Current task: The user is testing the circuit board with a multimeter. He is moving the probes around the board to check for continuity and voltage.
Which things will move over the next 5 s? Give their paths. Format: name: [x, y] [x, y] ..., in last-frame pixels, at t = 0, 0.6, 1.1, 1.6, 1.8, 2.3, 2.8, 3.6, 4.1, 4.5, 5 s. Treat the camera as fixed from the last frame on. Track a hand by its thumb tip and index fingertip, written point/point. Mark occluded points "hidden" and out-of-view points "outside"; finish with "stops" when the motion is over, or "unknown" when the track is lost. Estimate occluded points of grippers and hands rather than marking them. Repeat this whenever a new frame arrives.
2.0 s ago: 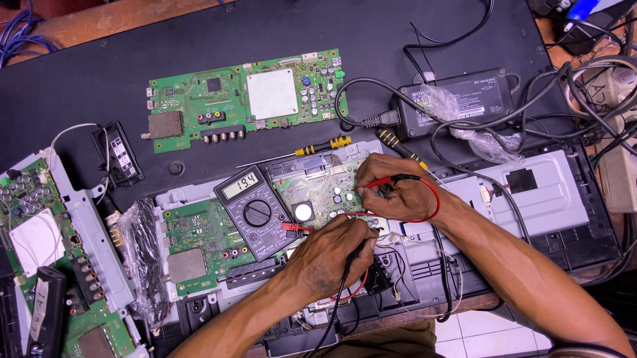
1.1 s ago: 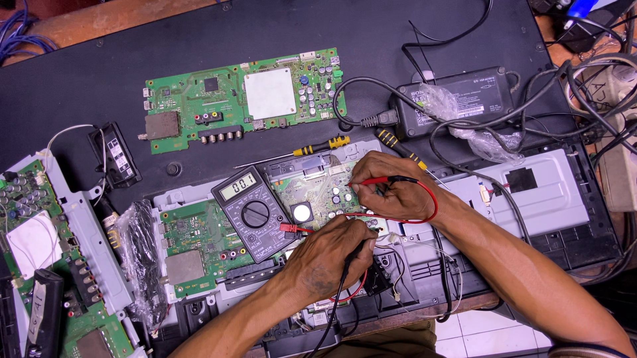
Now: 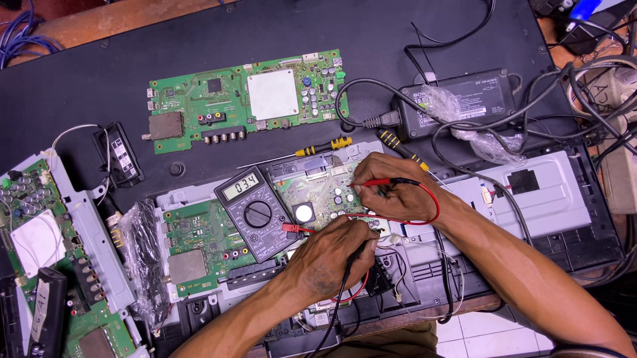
red multimeter probe: [381, 182] [387, 175] [395, 171] [394, 166] [393, 166] [393, 164] [386, 173] stops
right hand: [358, 187]/[360, 191] [361, 182]/[364, 186] [363, 177]/[366, 179] [361, 174]/[365, 175] [360, 173]/[365, 176] [365, 173]/[367, 176] [354, 178]/[364, 188] [358, 179]/[364, 187] stops

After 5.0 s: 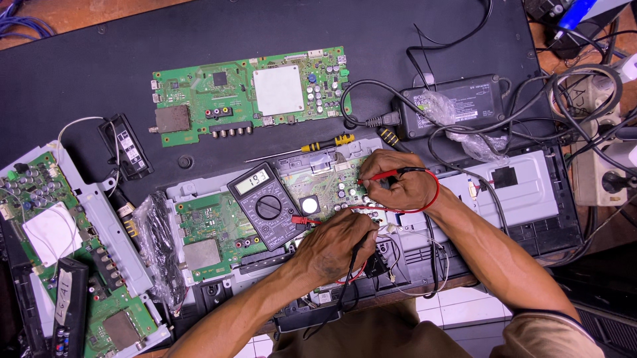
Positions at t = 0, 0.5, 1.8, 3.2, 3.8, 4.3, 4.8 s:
red multimeter probe: [388, 174] [390, 169] [386, 163] [377, 160] stops
right hand: [363, 178]/[366, 185] [364, 172]/[367, 179] [369, 171]/[369, 175] [365, 174]/[362, 173] stops

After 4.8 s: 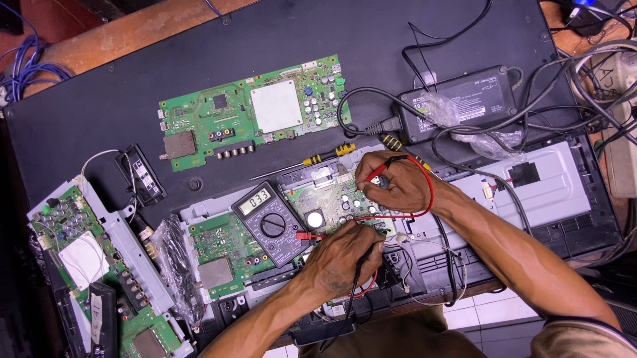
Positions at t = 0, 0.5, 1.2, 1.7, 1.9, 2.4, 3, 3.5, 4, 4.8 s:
red multimeter probe: [379, 170] [377, 171] [377, 172] [381, 181] [382, 194] [380, 203] [377, 201] [376, 199] [389, 180] [401, 176]
right hand: [363, 186]/[364, 184] [362, 185]/[364, 185] [365, 186]/[362, 186] [361, 190]/[367, 195] [359, 198]/[365, 205] [357, 199]/[369, 208] [352, 200]/[366, 207] [352, 197]/[363, 206] [359, 187]/[362, 195] [391, 172]/[383, 184]

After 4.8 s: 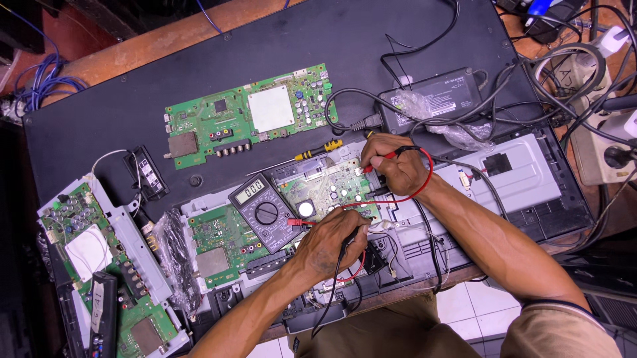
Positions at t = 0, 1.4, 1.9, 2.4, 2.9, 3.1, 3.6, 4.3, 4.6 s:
red multimeter probe: [381, 160] [379, 161] [378, 161] [379, 177] [395, 218] [392, 235] [398, 235] [391, 243] [394, 261]
black multimeter probe: [348, 240] [353, 243] [376, 261] [345, 266] [332, 267] [330, 260] [307, 262] [312, 267] [317, 278]
left hand: [368, 228]/[365, 232] [370, 233]/[367, 235] [390, 269]/[380, 266] [356, 275]/[359, 261] [339, 271]/[346, 248] [346, 273]/[340, 243] [336, 273]/[312, 246] [332, 276]/[316, 250] [325, 277]/[328, 257]
right hand: [371, 156]/[366, 170] [367, 160]/[356, 167] [369, 160]/[354, 169] [369, 179]/[347, 174] [373, 220]/[357, 211] [376, 239]/[366, 221] [391, 240]/[381, 223] [371, 240]/[365, 241] [376, 266]/[370, 265]

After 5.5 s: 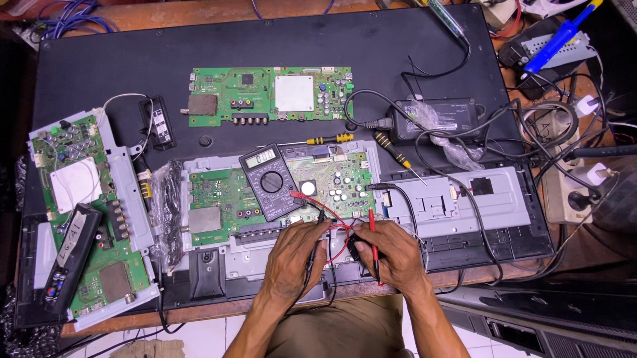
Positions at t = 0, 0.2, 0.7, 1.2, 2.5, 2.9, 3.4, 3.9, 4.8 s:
red multimeter probe: [374, 242] [374, 241] [372, 241] [374, 237] [358, 236] [321, 245] stops
black multimeter probe: [317, 237] [317, 236] [315, 237] [309, 240] [298, 250] [288, 247] stops
left hand: [321, 242]/[328, 222] [322, 242]/[329, 223] [320, 241]/[327, 223] [316, 245]/[323, 222] [284, 268]/[307, 230] [293, 256]/[306, 251] [302, 255]/[303, 236] [299, 247]/[281, 213] [308, 240]/[279, 202]
right hand: [358, 243]/[356, 231] [358, 244]/[356, 232] [357, 243]/[355, 229] [356, 238]/[353, 227] [351, 254]/[349, 221] [339, 266]/[348, 222] [352, 254]/[346, 223] [347, 233]/[343, 213] [379, 192]/[370, 184]

